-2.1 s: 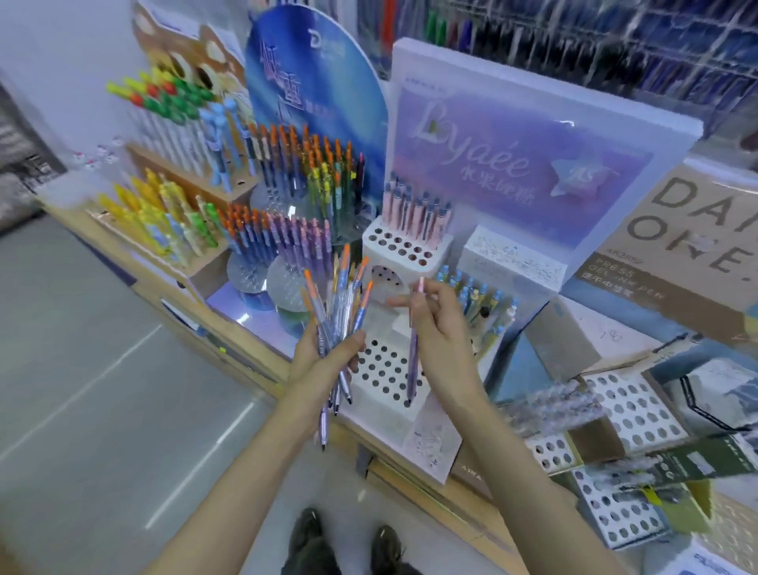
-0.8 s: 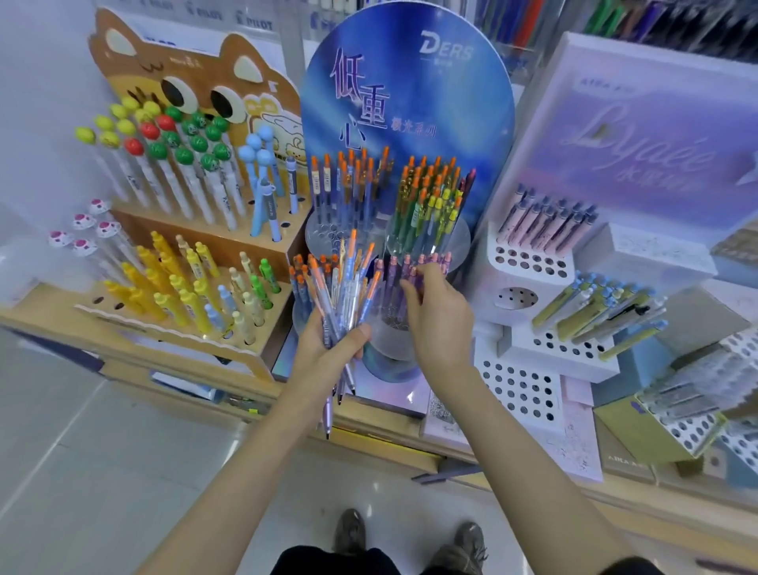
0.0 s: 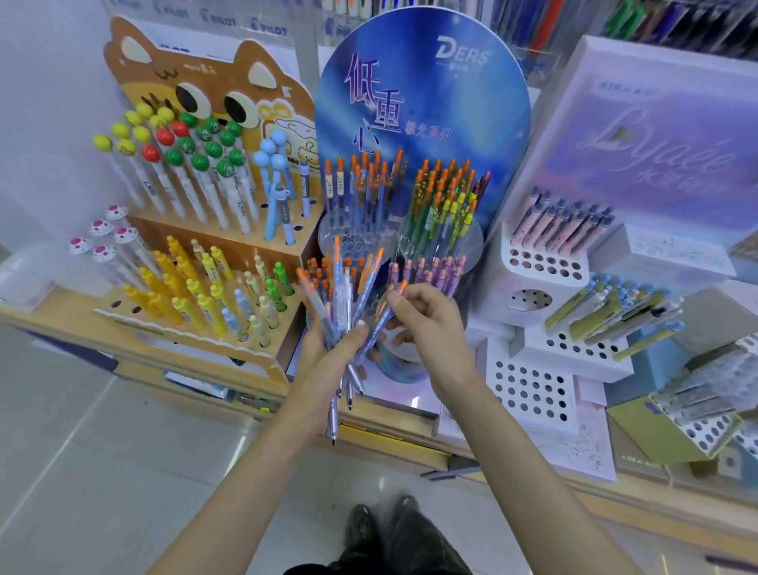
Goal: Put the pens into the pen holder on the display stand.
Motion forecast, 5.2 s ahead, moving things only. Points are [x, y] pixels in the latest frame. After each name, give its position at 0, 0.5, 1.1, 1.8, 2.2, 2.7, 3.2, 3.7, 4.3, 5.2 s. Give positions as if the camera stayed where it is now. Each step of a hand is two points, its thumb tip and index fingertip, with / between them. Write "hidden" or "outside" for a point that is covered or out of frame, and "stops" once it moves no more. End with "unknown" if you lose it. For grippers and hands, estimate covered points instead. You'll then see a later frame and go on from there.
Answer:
bunch of assorted pens: [340, 322] [289, 302] [266, 283] [273, 286] [256, 277] [263, 277] [263, 287] [238, 292] [228, 290] [220, 293]
blue pen with orange top: [380, 324] [375, 278] [356, 303] [341, 307] [342, 308] [342, 301] hidden hidden hidden hidden
blue pen with orange top: [367, 287] [310, 267] [296, 255] [304, 261] [286, 249] [296, 250] [298, 262] [337, 284] [322, 321] [319, 308]
blue pen with orange top: hidden hidden hidden hidden hidden hidden [255, 273] [232, 283] [224, 282] [215, 287]
left hand: [365, 323]/[368, 308] [319, 311]/[312, 310] [290, 298]/[292, 282] [292, 303]/[298, 290] [279, 294]/[280, 274] [286, 293]/[289, 283] [286, 293]/[294, 289] [269, 297]/[270, 292] [250, 294]/[254, 285] [247, 298]/[253, 296]
right hand: [390, 295]/[392, 306] [395, 252]/[396, 256] [373, 298]/[377, 298] [345, 300]/[352, 303] [340, 301]/[352, 309] [347, 295]/[348, 287] [309, 244]/[305, 274] [350, 263]/[353, 283] [324, 314]/[332, 326] [309, 294]/[325, 320]

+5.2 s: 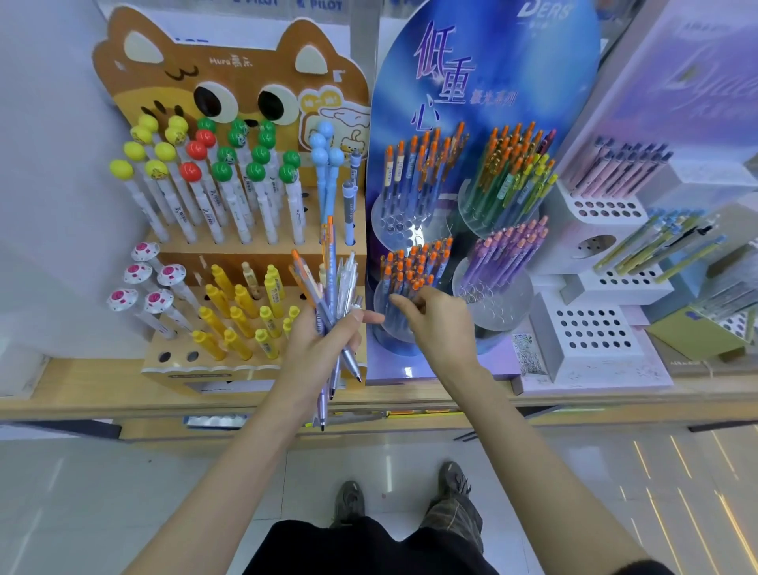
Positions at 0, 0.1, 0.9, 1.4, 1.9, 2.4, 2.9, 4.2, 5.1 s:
bunch of assorted pens: [328, 311] [328, 310] [323, 327] [322, 329] [329, 333] [333, 331] [367, 340] [363, 349] [364, 347]
blue pen with orange top: [321, 306] [320, 305] [431, 270] [437, 319] [420, 324] [418, 307] hidden hidden hidden
blue pen with orange top: hidden hidden [320, 313] [323, 312] [330, 316] [333, 315] [364, 322] [430, 310] [422, 306]
left hand: [360, 308]/[363, 305] [359, 309]/[359, 305] [354, 319]/[350, 309] [353, 318]/[349, 311] [361, 321]/[355, 313] [361, 316]/[361, 309] [398, 328]/[400, 337] [375, 306]/[388, 315] [380, 307]/[391, 318]
right hand: [396, 290]/[417, 313] [394, 272]/[411, 304] [443, 237]/[447, 251] [446, 305]/[444, 309] [419, 316]/[422, 314] [415, 305]/[424, 307] [384, 270]/[384, 274] [431, 301]/[432, 299] [435, 298]/[431, 294]

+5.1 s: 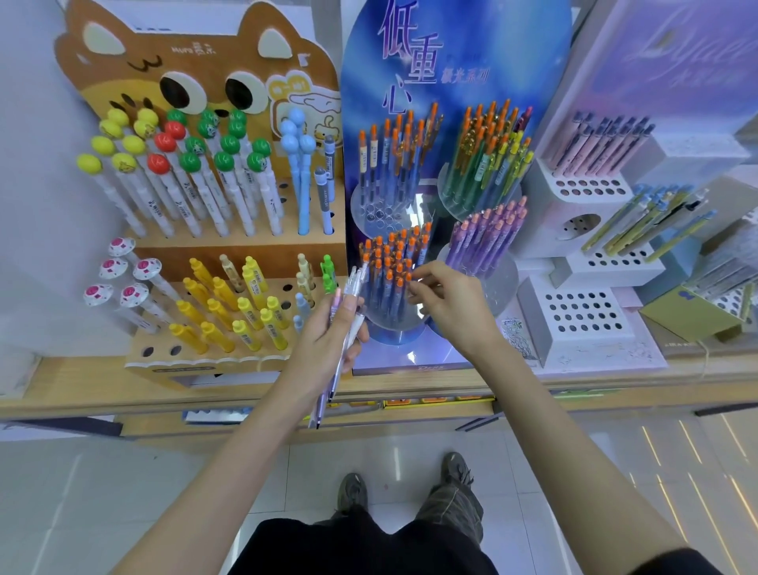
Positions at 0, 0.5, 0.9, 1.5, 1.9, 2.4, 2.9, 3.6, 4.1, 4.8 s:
bunch of assorted pens: [340, 334] [348, 340] [360, 339] [388, 316] [384, 309] [378, 309] [371, 303] [379, 344] [485, 287] [710, 259]
purple pen with pink top: [328, 350] [338, 349] [358, 339] [509, 240] [500, 245] [483, 250] [480, 252] hidden hidden hidden
clear gel pen: hidden hidden hidden hidden hidden hidden hidden [422, 290] [589, 259] outside
clear gel pen: hidden hidden hidden hidden hidden hidden hidden [374, 341] [486, 290] [729, 273]
white gel pen: hidden hidden hidden hidden hidden hidden hidden [381, 358] [516, 315] [696, 258]
left hand: [354, 293]/[367, 304] [385, 319]/[378, 309] [396, 327]/[392, 311] [408, 314]/[406, 311] [405, 301]/[405, 296] [399, 299]/[398, 293] [391, 294]/[393, 290] [400, 308]/[418, 325] [513, 255]/[517, 274] [724, 259]/[726, 253]
right hand: [415, 284]/[411, 280] [360, 291]/[360, 284] [366, 294]/[374, 301] [537, 210]/[529, 210] [521, 215]/[513, 209] [491, 222]/[491, 225] [476, 229]/[491, 208] [435, 250]/[427, 280] [645, 224]/[623, 232] outside

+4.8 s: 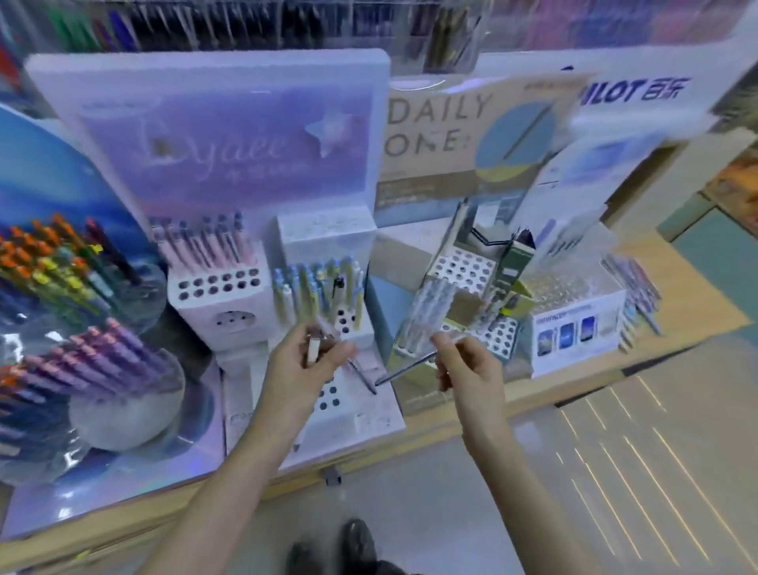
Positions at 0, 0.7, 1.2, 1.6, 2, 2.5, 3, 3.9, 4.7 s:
bunch of assorted pens: [329, 350] [390, 322] [422, 332] [427, 333] [434, 329] hidden hidden hidden hidden
clear gel pen: [418, 360] [475, 307] [452, 310] [458, 307] [455, 306] hidden hidden hidden hidden
clear gel pen: [349, 360] [403, 326] [438, 331] [443, 330] [449, 326] [470, 317] [470, 306] [453, 310] [468, 306]
white gel pen: [313, 352] [379, 332] [413, 344] [419, 345] [425, 339] [445, 322] [413, 341] [415, 340] [438, 362]
left hand: [352, 342]/[337, 343] [401, 316]/[403, 299] [431, 320]/[433, 307] [436, 320]/[438, 306] [443, 315]/[444, 301] [473, 309]/[471, 303] [431, 327]/[425, 317] [435, 320]/[428, 313] [448, 341]/[440, 327]
right hand: [439, 333]/[446, 368] [482, 291]/[488, 310] [442, 303]/[452, 308] [455, 293]/[453, 293] [446, 294]/[457, 294] [463, 294]/[453, 290] [470, 289]/[461, 280] [454, 316]/[469, 307] [465, 294]/[457, 284]

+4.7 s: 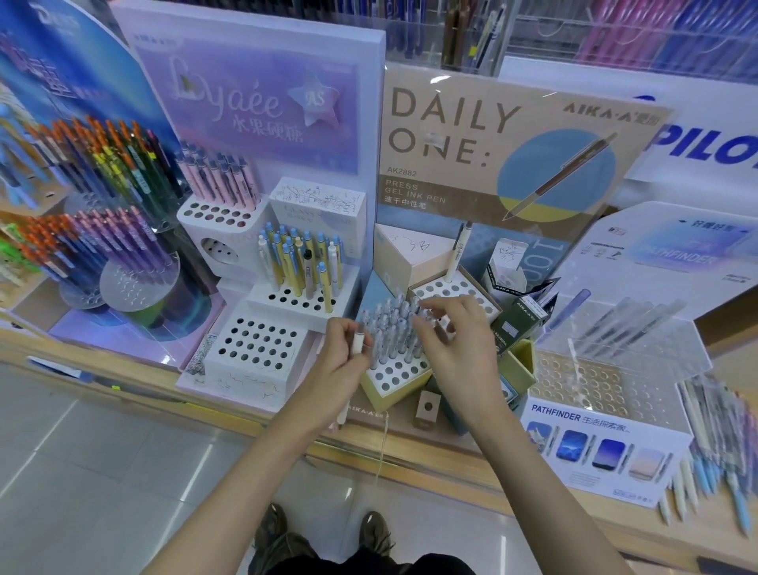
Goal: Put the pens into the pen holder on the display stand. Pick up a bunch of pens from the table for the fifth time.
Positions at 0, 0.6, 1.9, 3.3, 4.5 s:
white gel pen: [352, 370] [442, 287] [454, 255] [462, 252] hidden
left hand: [371, 355]/[367, 336] [425, 327]/[409, 268] [401, 329]/[405, 293] [464, 242]/[460, 223] [710, 412]/[634, 391]
right hand: [413, 317]/[415, 306] [479, 259]/[486, 257] [457, 229]/[460, 231] [548, 391]/[539, 377] [748, 434]/[740, 429]

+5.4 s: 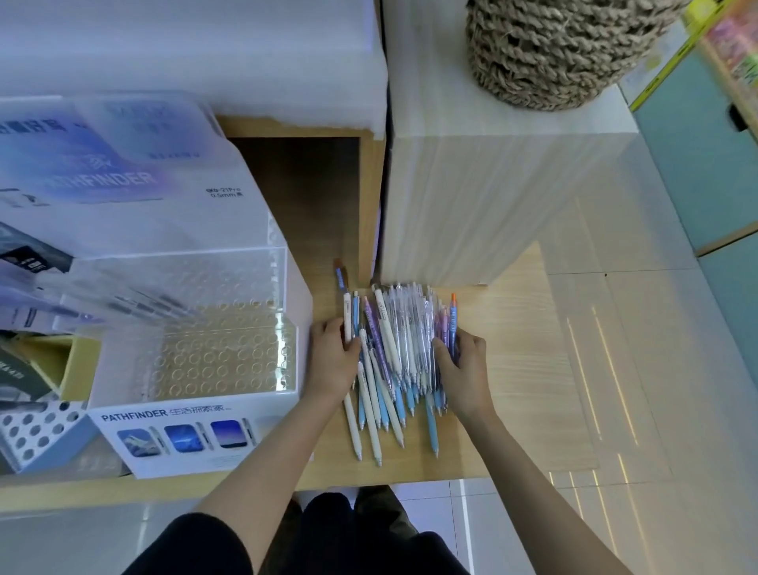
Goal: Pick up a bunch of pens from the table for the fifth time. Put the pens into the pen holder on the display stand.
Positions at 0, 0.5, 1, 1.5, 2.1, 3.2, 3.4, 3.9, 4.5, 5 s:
bunch of white pens: [351, 373] [335, 359] [338, 350] [334, 350] [334, 343] [353, 351] [346, 353] [358, 345] [276, 388] outside
bunch of purple and blue pens: [448, 344] [448, 344] [448, 344] [448, 344] [448, 344] [453, 349] [462, 358] [489, 352] [305, 386] outside
left hand: [355, 335]/[356, 321] [346, 402]/[334, 390] [386, 342]/[334, 334] [363, 381]/[357, 390] [375, 328]/[325, 317] [360, 323]/[346, 327] [355, 325]/[350, 331] [398, 316]/[383, 309] [334, 349]/[331, 344] outside
right hand: [440, 337]/[443, 325] [442, 342]/[447, 340] [440, 342]/[447, 349] [440, 344]/[442, 345] [441, 343]/[441, 347] [442, 339]/[442, 342] [450, 335]/[451, 340] [463, 312]/[457, 327] [319, 283]/[274, 295] outside

